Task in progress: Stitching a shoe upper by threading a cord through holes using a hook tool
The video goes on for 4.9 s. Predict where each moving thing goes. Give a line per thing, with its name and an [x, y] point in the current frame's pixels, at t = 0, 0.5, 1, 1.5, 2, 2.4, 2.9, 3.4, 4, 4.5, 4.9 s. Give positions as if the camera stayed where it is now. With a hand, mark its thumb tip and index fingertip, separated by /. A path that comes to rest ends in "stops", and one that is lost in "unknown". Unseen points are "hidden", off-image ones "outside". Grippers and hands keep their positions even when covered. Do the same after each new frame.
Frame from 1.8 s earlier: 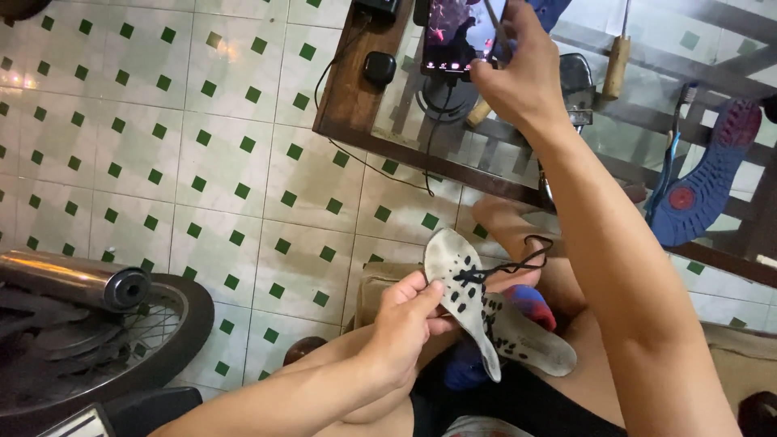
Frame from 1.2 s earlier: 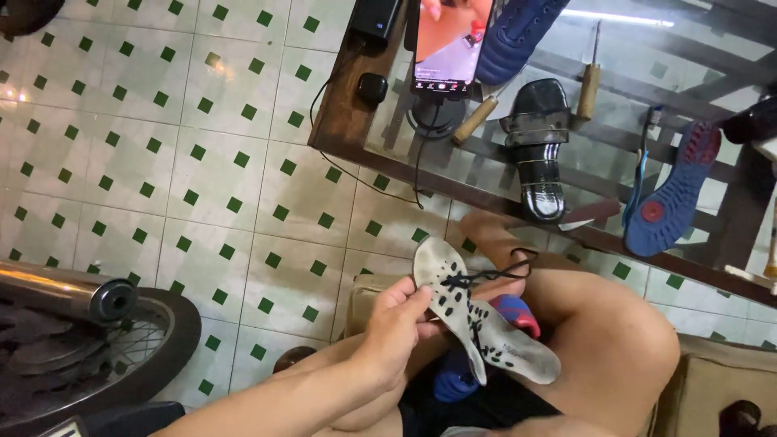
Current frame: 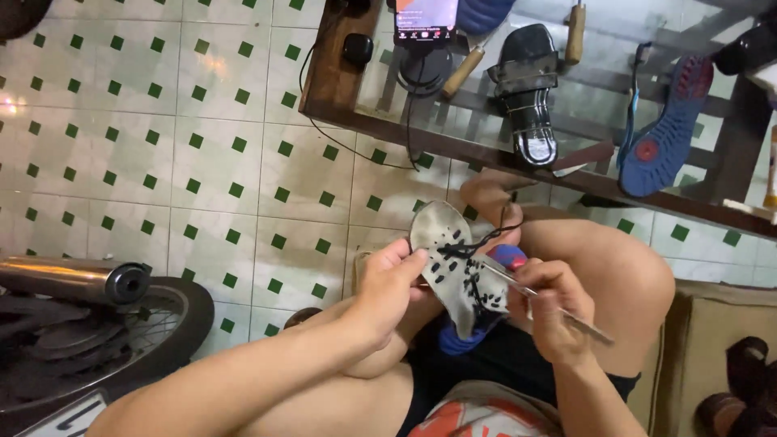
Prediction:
grey perforated shoe pieces laced together: [453, 267] [447, 295] [450, 277] [447, 273] stops
black cord: [476, 246] [470, 266] [466, 254] [467, 256] stops
thin metal hook tool: [544, 303] [523, 317] [523, 301] [516, 298] [511, 295] [504, 299] [509, 295] [504, 301] [508, 301] [514, 298] [507, 300]
left hand: [424, 251]/[437, 254] [436, 304]/[445, 281] [436, 278]/[450, 275] [434, 275]/[447, 272] [434, 272]/[451, 270] [434, 274]/[447, 275] stops
right hand: [550, 297]/[520, 282] [510, 320]/[489, 304] [498, 297]/[487, 288] [495, 291]/[484, 284] [492, 288]/[481, 285] [484, 292]/[472, 286] [493, 290]/[482, 285] [484, 295]/[473, 288] [489, 294]/[479, 288] [495, 291]/[486, 285] [488, 292]/[479, 287]

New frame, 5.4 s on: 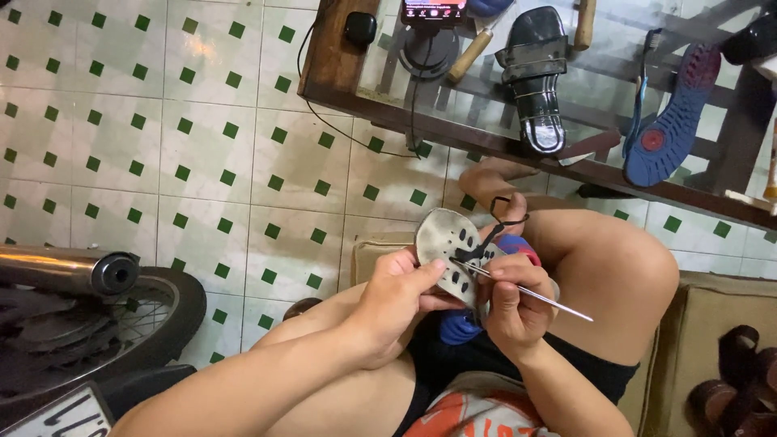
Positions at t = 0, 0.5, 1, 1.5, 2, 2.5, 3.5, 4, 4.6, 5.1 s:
right hand: [506, 282]/[496, 276] [510, 284]/[502, 277] [504, 285]/[493, 278] [504, 287]/[493, 281] [513, 290]/[506, 282] [503, 292]/[495, 284] [514, 292]/[506, 282] [507, 289]/[497, 282] [505, 290]/[496, 284] [514, 296]/[505, 286]

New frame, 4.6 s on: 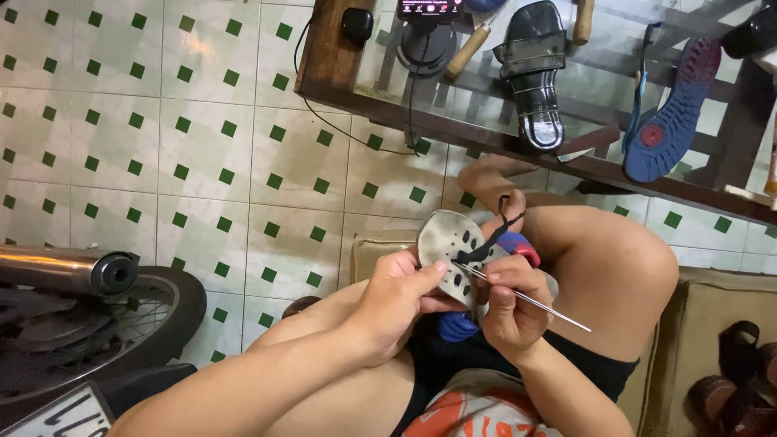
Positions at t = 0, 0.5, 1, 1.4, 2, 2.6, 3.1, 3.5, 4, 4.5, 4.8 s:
thin metal hook tool: [523, 296] [529, 299] [532, 299] [526, 300] [527, 300] [531, 299] [522, 302] [533, 298] [527, 303] [529, 303] [537, 307]
right hand: [503, 287]/[494, 281] [512, 293]/[503, 283] [512, 292]/[503, 280] [506, 292]/[497, 283] [509, 292]/[496, 281] [510, 292]/[500, 279] [497, 290]/[490, 281] [512, 291]/[502, 280] [506, 295]/[497, 284] [508, 294]/[499, 284] [519, 298]/[508, 289]

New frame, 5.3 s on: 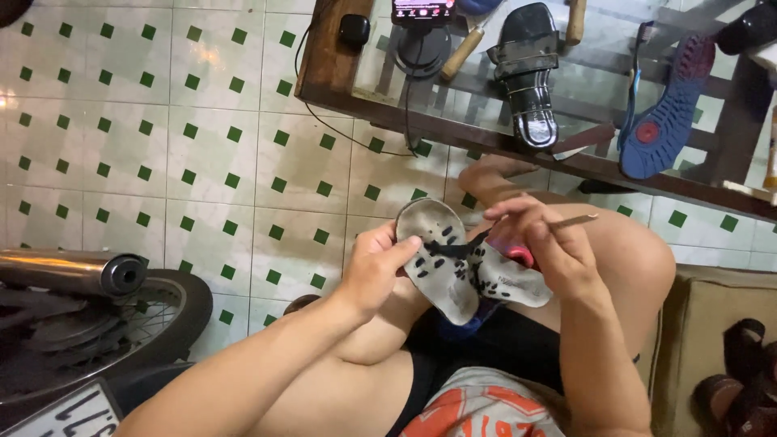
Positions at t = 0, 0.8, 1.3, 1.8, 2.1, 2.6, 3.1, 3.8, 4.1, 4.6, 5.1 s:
black cord: [466, 249] [482, 224] [454, 247] [459, 251] stops
thin metal hook tool: [552, 226] hidden hidden [569, 287] [518, 290] [506, 289] [500, 286] [504, 298] stops
left hand: [414, 239]/[423, 238] [408, 239]/[416, 241] [418, 237]/[422, 247] [431, 245]/[439, 249] [431, 245]/[441, 251] [433, 243]/[442, 251] [434, 249]/[443, 252] [435, 253]/[443, 258] [435, 251]/[438, 267] [436, 251]/[439, 263] [437, 250]/[442, 260]
right hand: [528, 222]/[515, 255] [555, 194]/[563, 191] [752, 217]/[759, 189] [596, 292]/[527, 277] [502, 300]/[485, 275] [495, 301]/[478, 278] [492, 291]/[473, 275] [491, 305]/[476, 285] [499, 305]/[485, 284] [494, 299]/[481, 282] [498, 308]/[485, 285]

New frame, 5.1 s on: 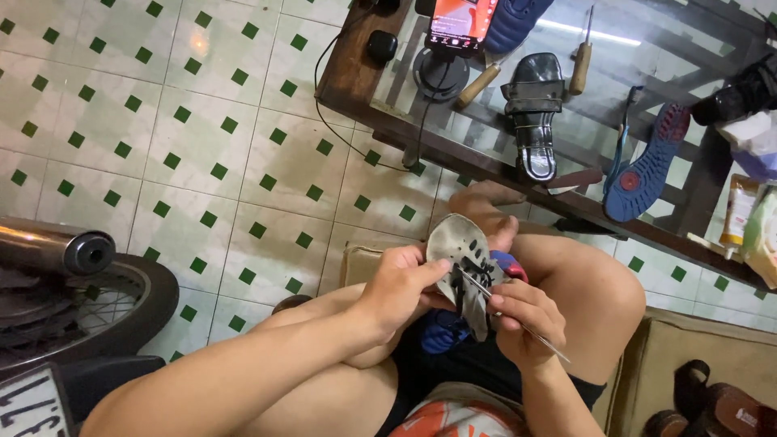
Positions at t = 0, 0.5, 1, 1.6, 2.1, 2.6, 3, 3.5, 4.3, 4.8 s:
grey perforated shoe pieces laced together: [466, 267] [466, 267] [465, 264] [466, 265] [468, 267] [468, 267] [471, 266] [461, 258] stops
black cord: [471, 269] [471, 269] [469, 268] [471, 269] [472, 269] [473, 269] [473, 272] [460, 264] stops
thin metal hook tool: [514, 314] [514, 315] [513, 319] [515, 321] [516, 319] [514, 315] [513, 319] [520, 289] [505, 288] [498, 296]
left hand: [451, 262]/[454, 272] [451, 262]/[453, 272] [450, 260]/[452, 271] [451, 262]/[455, 272] [452, 262]/[455, 275] [453, 262]/[460, 272] [455, 265]/[459, 275] [442, 254]/[440, 265] stops
right hand: [509, 322]/[495, 300] [506, 325]/[495, 303] [504, 327]/[494, 303] [509, 330]/[497, 306] [509, 327]/[498, 305] [508, 322]/[497, 302] [507, 328]/[496, 307] [518, 300]/[498, 281] [500, 302]/[492, 282] [489, 307]/[482, 290]

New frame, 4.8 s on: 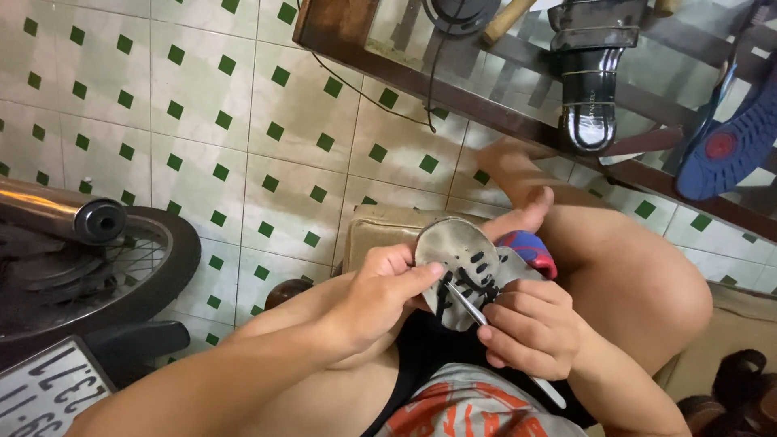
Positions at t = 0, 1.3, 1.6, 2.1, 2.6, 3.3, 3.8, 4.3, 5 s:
grey perforated shoe pieces laced together: [465, 271] [465, 269] [466, 270] [465, 271] [464, 267] [456, 261] [458, 278] [458, 284] [475, 314]
black cord: [461, 282] [463, 280] [463, 280] [463, 280] [462, 277] [456, 263] [456, 281] [460, 291] [478, 302]
thin metal hook tool: [506, 345] [505, 338] [505, 335] [504, 337] [501, 336] [541, 333] hidden hidden [621, 385]
left hand: [440, 266]/[435, 281] [441, 266]/[446, 275] [441, 266]/[442, 276] [440, 266]/[439, 277] [439, 265]/[439, 276] [438, 260]/[449, 261] [436, 274]/[444, 261] [432, 276]/[436, 272] [435, 304]/[445, 334]
right hand: [493, 358]/[487, 332] [497, 355]/[489, 325] [496, 351]/[488, 321] [493, 354]/[488, 325] [491, 351]/[486, 323] [534, 344]/[521, 316] [460, 346]/[483, 320] [508, 351]/[498, 335] [660, 420]/[586, 361]

